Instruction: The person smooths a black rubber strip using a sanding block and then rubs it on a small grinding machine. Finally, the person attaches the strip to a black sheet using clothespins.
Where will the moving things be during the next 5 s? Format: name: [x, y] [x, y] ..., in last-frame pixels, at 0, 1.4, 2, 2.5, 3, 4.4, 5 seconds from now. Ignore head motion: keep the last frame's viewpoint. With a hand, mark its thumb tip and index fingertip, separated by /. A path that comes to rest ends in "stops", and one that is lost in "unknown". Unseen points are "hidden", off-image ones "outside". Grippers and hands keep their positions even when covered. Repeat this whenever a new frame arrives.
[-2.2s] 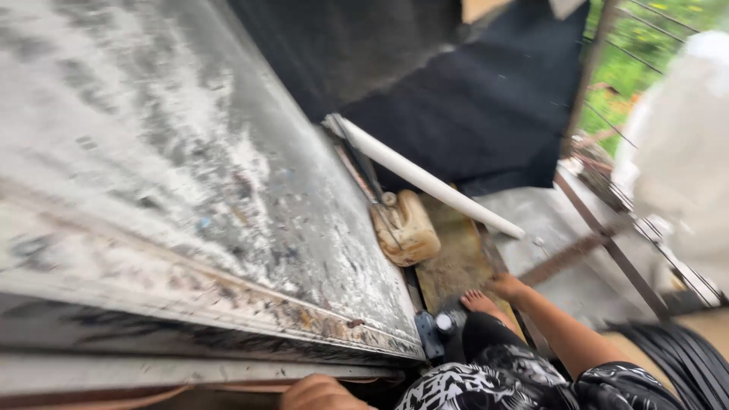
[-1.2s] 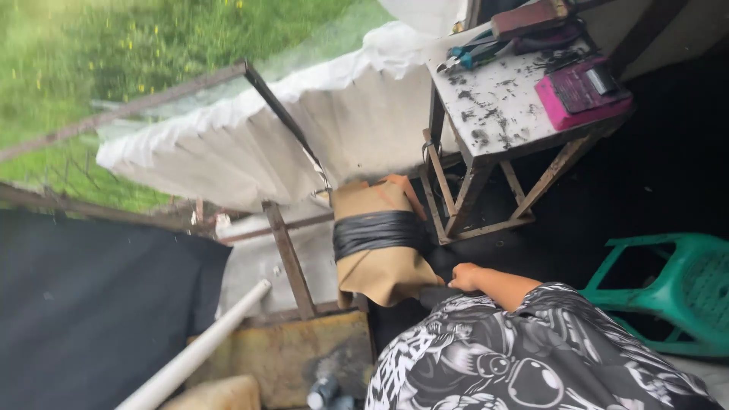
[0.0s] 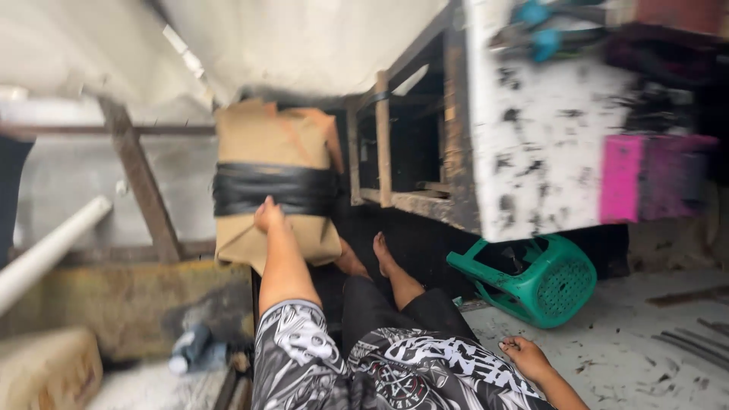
black rubber strip: hidden [516, 292] [486, 312] [484, 339] [514, 350] [576, 320] [532, 329]
left hand: [268, 197]/[269, 201] [496, 311]/[478, 286] [497, 337]/[488, 322] [307, 376]/[312, 372] outside/[259, 402] [531, 315]/[511, 295] [500, 342]/[456, 323]
right hand: [500, 342]/[503, 341] [609, 286]/[595, 276] [593, 288]/[579, 282] [651, 307]/[641, 293] [724, 303]/[703, 283] [646, 347]/[623, 340] [614, 343]/[591, 334]

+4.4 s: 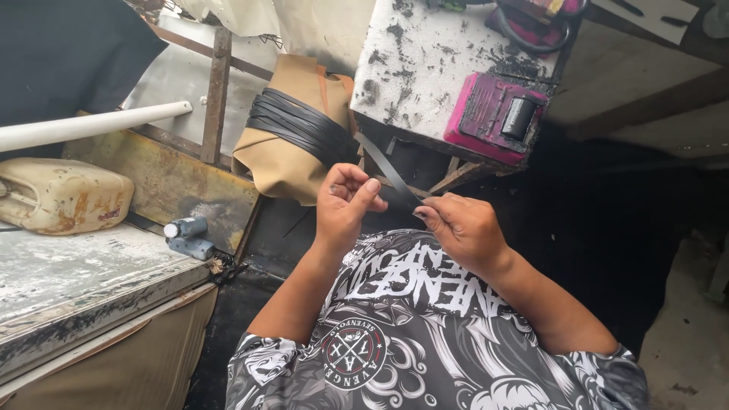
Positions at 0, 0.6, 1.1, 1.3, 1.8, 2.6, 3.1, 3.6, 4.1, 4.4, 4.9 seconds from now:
black rubber strip: [396, 191] [352, 168] [320, 149] [324, 142] [319, 155] [360, 249] [370, 210] [367, 216] [359, 224] [365, 220] [378, 221]
reddish-brown sanding block: outside outside outside outside outside [342, 229] [351, 270] [357, 270] [414, 148] [413, 153] [398, 157]
left hand: [372, 185]/[370, 173] [322, 159]/[294, 124] [319, 161]/[283, 117] [329, 159]/[298, 117] [317, 165]/[289, 124] [351, 222]/[353, 161] [367, 227]/[369, 174] [360, 232]/[374, 163] [350, 232]/[365, 175] [362, 207]/[363, 176] [375, 213]/[377, 178]
right hand: [422, 207]/[417, 210] [419, 222]/[410, 218] [536, 104]/[536, 95] [540, 22]/outside [504, 21]/outside [382, 241]/[380, 209] [392, 245]/[389, 223] [397, 249]/[395, 223] [431, 184]/[441, 149] [423, 190]/[431, 152] [406, 195]/[418, 159]

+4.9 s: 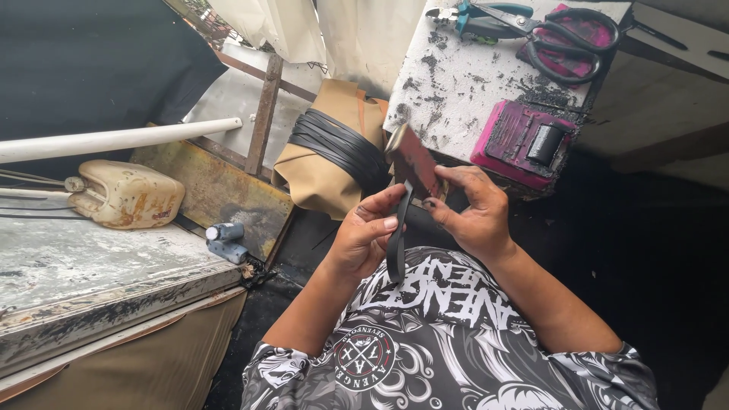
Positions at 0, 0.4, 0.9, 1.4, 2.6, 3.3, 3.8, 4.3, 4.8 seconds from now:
black rubber strip: [398, 228] [391, 223] [392, 223] [390, 224] [389, 219] [374, 223] [372, 246] [370, 235] [404, 232]
reddish-brown sanding block: [415, 163] [381, 253] [381, 253] [425, 175] [376, 247] [432, 152] [384, 220] [422, 152] [414, 164]
left hand: [395, 220]/[399, 188] [392, 228]/[396, 188] [388, 233]/[400, 189] [382, 209]/[383, 185] [392, 230]/[395, 176] [367, 209]/[373, 193] [378, 233]/[385, 171] [365, 246]/[374, 193] [397, 226]/[393, 201]
right hand: [424, 203]/[437, 171] [409, 249]/[412, 229] [409, 247]/[410, 227] [457, 190]/[431, 188] [406, 244]/[405, 221] [438, 193]/[448, 162] [403, 232]/[410, 203] [426, 189]/[431, 164] [424, 207]/[421, 175]

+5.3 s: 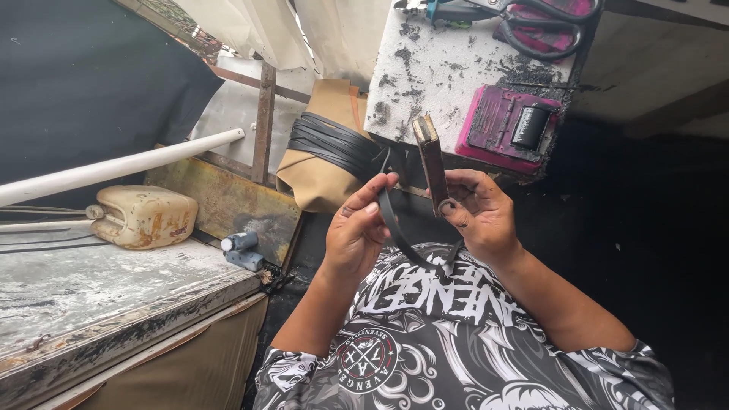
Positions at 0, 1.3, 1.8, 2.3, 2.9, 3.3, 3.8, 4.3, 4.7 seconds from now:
black rubber strip: [393, 228] [389, 241] [391, 258] [400, 229] [390, 247] [394, 224] [394, 222] [382, 227] [380, 229]
reddish-brown sanding block: [431, 163] [399, 193] [393, 230] [383, 259] [399, 208] [378, 254] [382, 245] [447, 176] [432, 169]
left hand: [377, 211]/[382, 178] [389, 238]/[401, 177] [392, 241]/[408, 184] [398, 240]/[410, 178] [383, 243]/[405, 174] [386, 246]/[400, 176] [389, 251]/[398, 182] [375, 229]/[386, 197] [381, 231]/[379, 183]
right hand: [443, 204]/[442, 177] [418, 237]/[421, 208] [423, 252]/[421, 225] [417, 264]/[412, 237] [413, 261]/[409, 230] [415, 260]/[408, 237] [418, 264]/[411, 235] [459, 217]/[468, 180] [449, 208]/[458, 175]

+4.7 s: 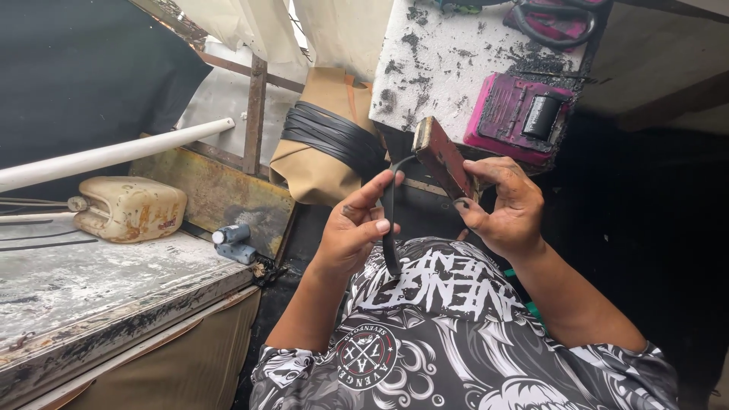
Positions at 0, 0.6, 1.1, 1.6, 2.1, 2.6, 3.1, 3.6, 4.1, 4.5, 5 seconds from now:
black rubber strip: [387, 222] [377, 252] [364, 230] [350, 203] [371, 192] [372, 181] [378, 168] [376, 182] [394, 194] [413, 174] [415, 168]
reddish-brown sanding block: [443, 161] [386, 217] [444, 40] [450, 50] [450, 50] [450, 50] [450, 50] [448, 47] [402, 156] [398, 211] [403, 200]
left hand: [389, 224]/[386, 174] [377, 246]/[392, 175] [360, 258]/[365, 189] [336, 198]/[317, 152] [328, 165]/[305, 135] [340, 167]/[297, 129] [363, 162]/[352, 137] [371, 190]/[371, 145] [389, 206]/[389, 161] [400, 203]/[411, 146] [407, 215]/[414, 153]
right hand: [460, 200]/[469, 167] [412, 244]/[414, 217] [474, 65]/[483, 42] [410, 268]/[420, 270] [491, 292]/[512, 308] [494, 284]/[519, 298] [465, 201]/[471, 192] [462, 73]/[469, 46] [418, 191]/[423, 148] [429, 223]/[426, 192] [428, 231]/[426, 197]

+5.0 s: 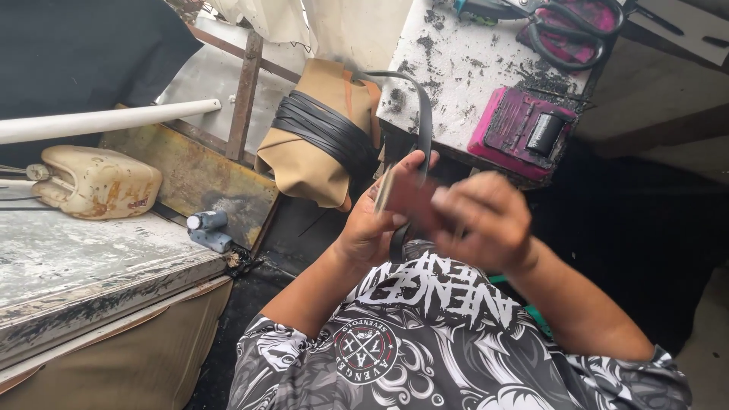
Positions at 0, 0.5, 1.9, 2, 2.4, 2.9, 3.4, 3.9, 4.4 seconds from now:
black rubber strip: [425, 169] [426, 171] [417, 175] [413, 174] [398, 183] [373, 193] [388, 187] [416, 163] [420, 165]
reddish-brown sanding block: [415, 199] [415, 205] [465, 172] [466, 208] [417, 284] [408, 315] [440, 168] [409, 197] [412, 202]
left hand: [413, 215]/[424, 155] [415, 223]/[424, 152] [403, 219]/[413, 153] [401, 217]/[409, 151] [389, 186]/[390, 137] [357, 141]/[355, 107] [384, 198]/[388, 143] [389, 228]/[398, 180] [394, 229]/[407, 179]
right hand: [433, 232]/[436, 198] [432, 240]/[434, 210] [459, 215]/[478, 162] [459, 259]/[465, 196] [436, 312]/[420, 263] [431, 337]/[412, 293] [434, 221]/[453, 170] [425, 229]/[429, 195] [432, 228]/[434, 196]

